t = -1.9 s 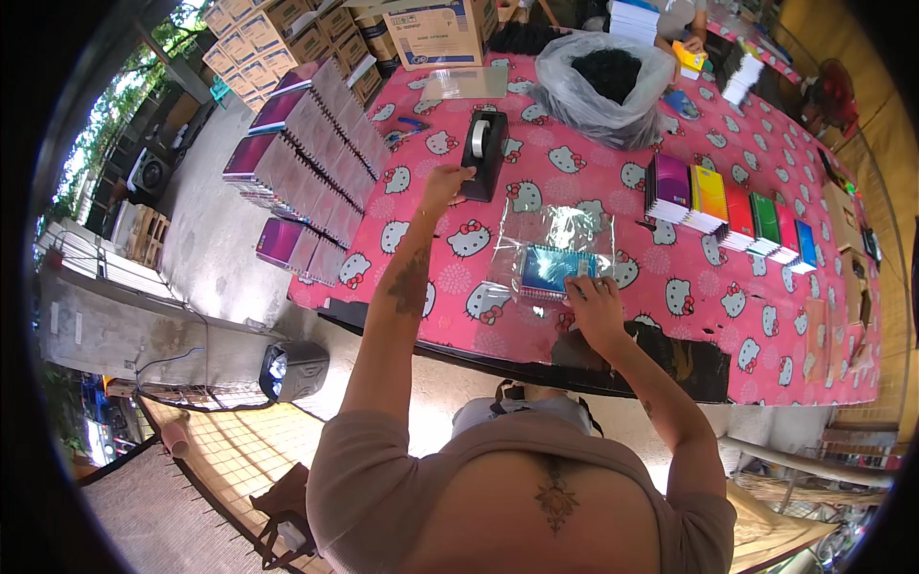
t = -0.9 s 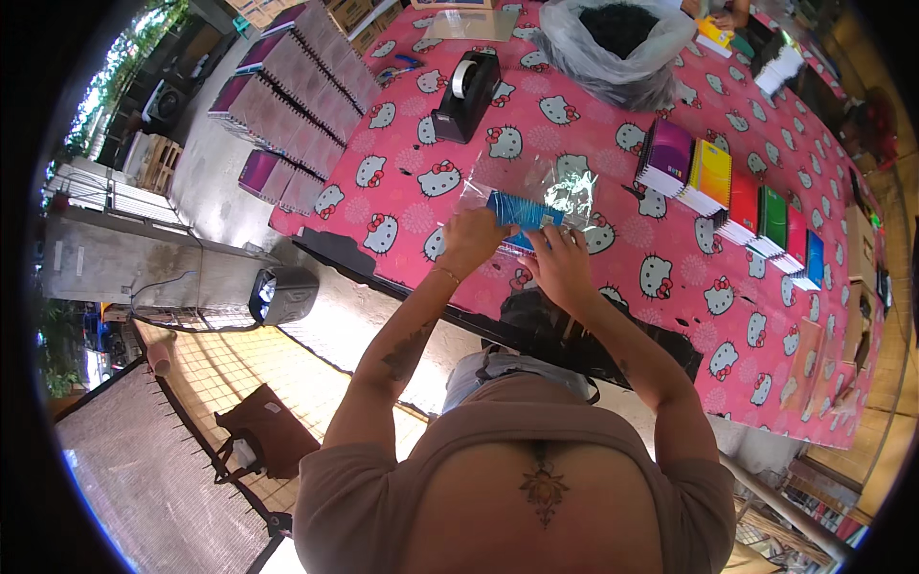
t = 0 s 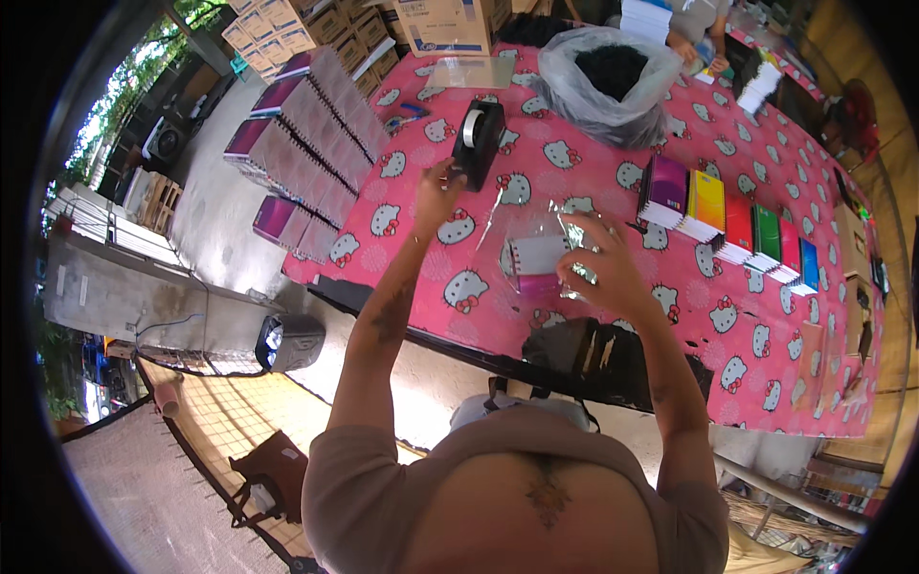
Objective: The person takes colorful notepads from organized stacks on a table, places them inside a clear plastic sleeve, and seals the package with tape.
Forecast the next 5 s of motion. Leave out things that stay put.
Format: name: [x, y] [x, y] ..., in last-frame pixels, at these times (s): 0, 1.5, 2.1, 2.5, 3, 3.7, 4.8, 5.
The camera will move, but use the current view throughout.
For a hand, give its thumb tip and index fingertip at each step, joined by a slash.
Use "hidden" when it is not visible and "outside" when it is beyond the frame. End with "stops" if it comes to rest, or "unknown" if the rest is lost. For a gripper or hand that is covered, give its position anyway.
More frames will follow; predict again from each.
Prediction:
left hand: [461, 175]/[455, 163] [509, 250]/[521, 233] [542, 246]/[555, 238] [535, 247]/[536, 223] [533, 277]/[540, 255] [464, 169]/[456, 160] [529, 244]/[531, 241] [558, 251]/[554, 228]
right hand: [566, 273]/[565, 255] [516, 276]/[516, 252] [553, 295]/[543, 266] [549, 239]/[547, 221] [553, 280]/[551, 259] [549, 252]/[563, 233] [548, 249]/[564, 229] [570, 253]/[582, 238]

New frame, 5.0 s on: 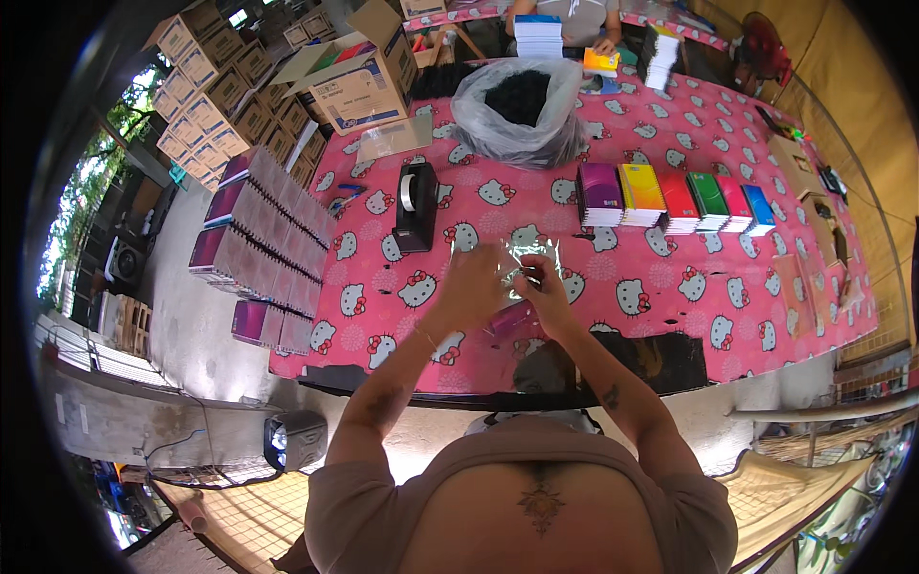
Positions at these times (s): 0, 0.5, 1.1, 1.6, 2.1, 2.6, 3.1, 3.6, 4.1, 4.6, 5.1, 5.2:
plastic-wrapped notepad bundle: [513, 309] [503, 298] [507, 323] [493, 322] [514, 325] [518, 334] [508, 325] [510, 336] [512, 334] stops
left hand: [510, 284]/[499, 264] [492, 327]/[472, 295] [397, 236]/[402, 236] [468, 305]/[475, 286] [493, 296]/[502, 290] [517, 284]/[502, 236] [493, 302]/[494, 283] [515, 322]/[517, 300] [503, 313]/[498, 300] [463, 254]/[455, 238] [391, 245]/[393, 242] [385, 246]/[384, 247]
right hand: [522, 281]/[529, 264] [529, 304]/[515, 295] [514, 321]/[508, 303] [488, 328]/[492, 305] [533, 346]/[529, 307] [527, 337]/[517, 314] [514, 313]/[504, 280] [519, 328]/[518, 310] [517, 323]/[515, 302] [523, 303]/[529, 282] [519, 306]/[515, 279] [524, 308]/[523, 276]

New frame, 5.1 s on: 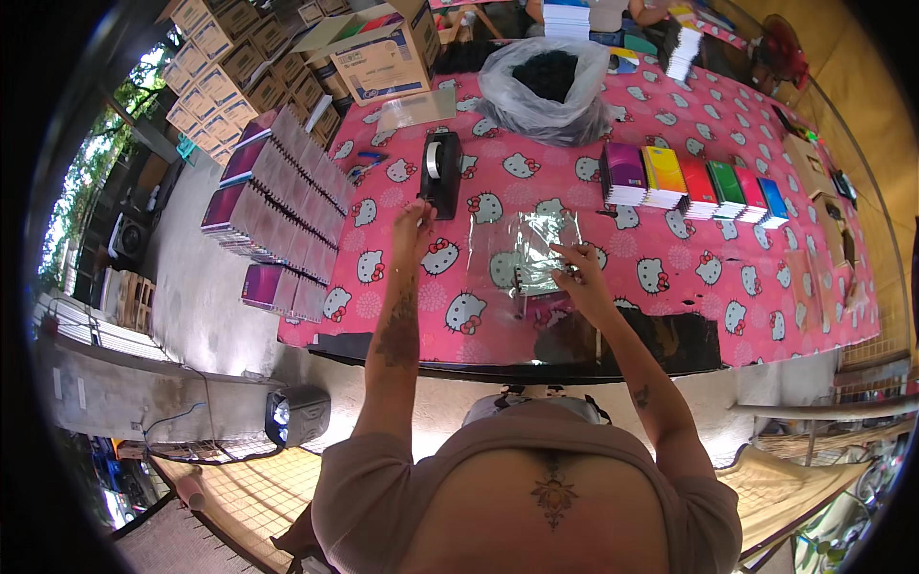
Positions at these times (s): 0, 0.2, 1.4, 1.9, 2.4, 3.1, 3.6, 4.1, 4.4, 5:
plastic-wrapped notepad bundle: [546, 297] [549, 297] [531, 281] [255, 287] [251, 274] stops
blue spiral notepad: [771, 198] [771, 198] [771, 198] [771, 198] [771, 198] [792, 203] [757, 305] [757, 317] stops
pink spiral notepad: [750, 188] [750, 188] [750, 188] [750, 188] [750, 188] [777, 190] [764, 282] [795, 283] [795, 283] hidden
green spiral notepad: [725, 182] [725, 182] [725, 182] [725, 182] [725, 182] [725, 182] [725, 182] [743, 248] [743, 291] [753, 312]
red spiral notepad: [698, 181] [698, 181] [698, 181] [698, 181] [698, 181] [698, 181] [698, 181] [737, 187] [791, 252] [808, 283]
yellow spiral notepad: [663, 169] [663, 169] [663, 169] [663, 169] [663, 169] [663, 169] [663, 169] [663, 169] [663, 169] [692, 171]
left hand: [429, 208]/[431, 206] [422, 209]/[420, 210] [527, 312]/[507, 269] [246, 297]/[256, 303] [249, 288]/[246, 290] [756, 222]/[762, 202] [725, 315]/[738, 302] [719, 225]/[729, 207] [765, 240]/[775, 222] [696, 209]/[701, 185]
right hand: [555, 275]/[553, 249] [559, 277]/[561, 246] [543, 305]/[554, 261] [534, 285]/[533, 270] [621, 289]/[623, 275] [776, 228]/[777, 211] [757, 289]/[754, 281] [746, 281]/[742, 270] [749, 305]/[748, 292] [716, 217]/[719, 198]

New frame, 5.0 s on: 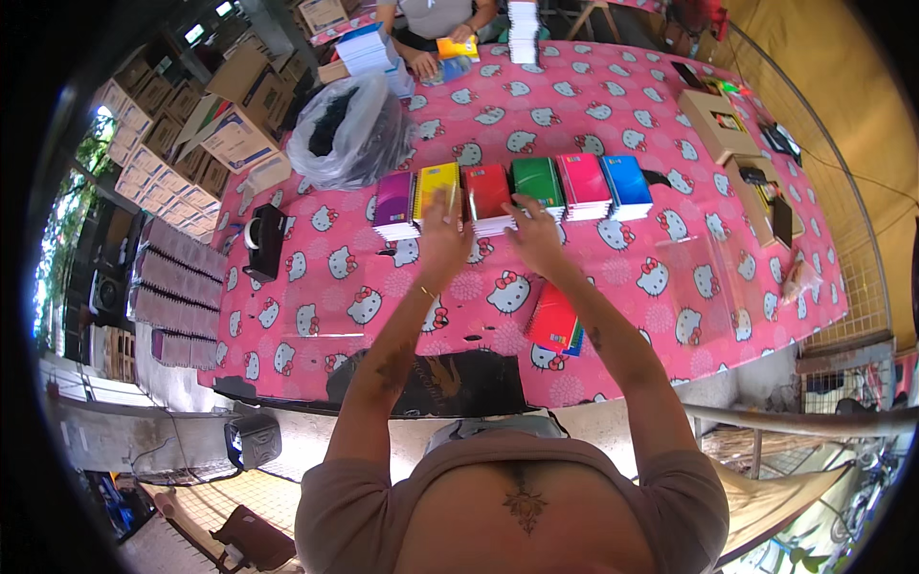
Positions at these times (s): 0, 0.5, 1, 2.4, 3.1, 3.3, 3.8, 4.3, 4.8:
yellow spiral notepad: [437, 189] [546, 299] [574, 325] [574, 325] [553, 352] hidden hidden hidden hidden
blue spiral notepad: [626, 181] [626, 181] [626, 181] [625, 183] [562, 321] [539, 336] hidden hidden hidden
purple spiral notepad: [393, 198] [393, 198] [393, 198] [398, 199] [536, 306] [519, 324] hidden hidden hidden
stack of multicolored notepads: hidden hidden hidden hidden [543, 311] [523, 326] [420, 354] [419, 361] [426, 365]
left hand: [465, 228]/[460, 199] [431, 222]/[435, 198] [518, 258]/[524, 225] [388, 213]/[389, 199] [529, 305]/[531, 298] [481, 346]/[483, 311] [422, 380]/[413, 329] [426, 388]/[414, 336] [430, 401]/[413, 338]
right hand: [505, 227]/[506, 203] [559, 278]/[573, 249] [548, 219]/[548, 192] [636, 212]/[628, 194] [553, 303]/[557, 299] [527, 321]/[524, 311] [418, 387]/[458, 329] [403, 386]/[431, 339] [414, 379]/[433, 342]

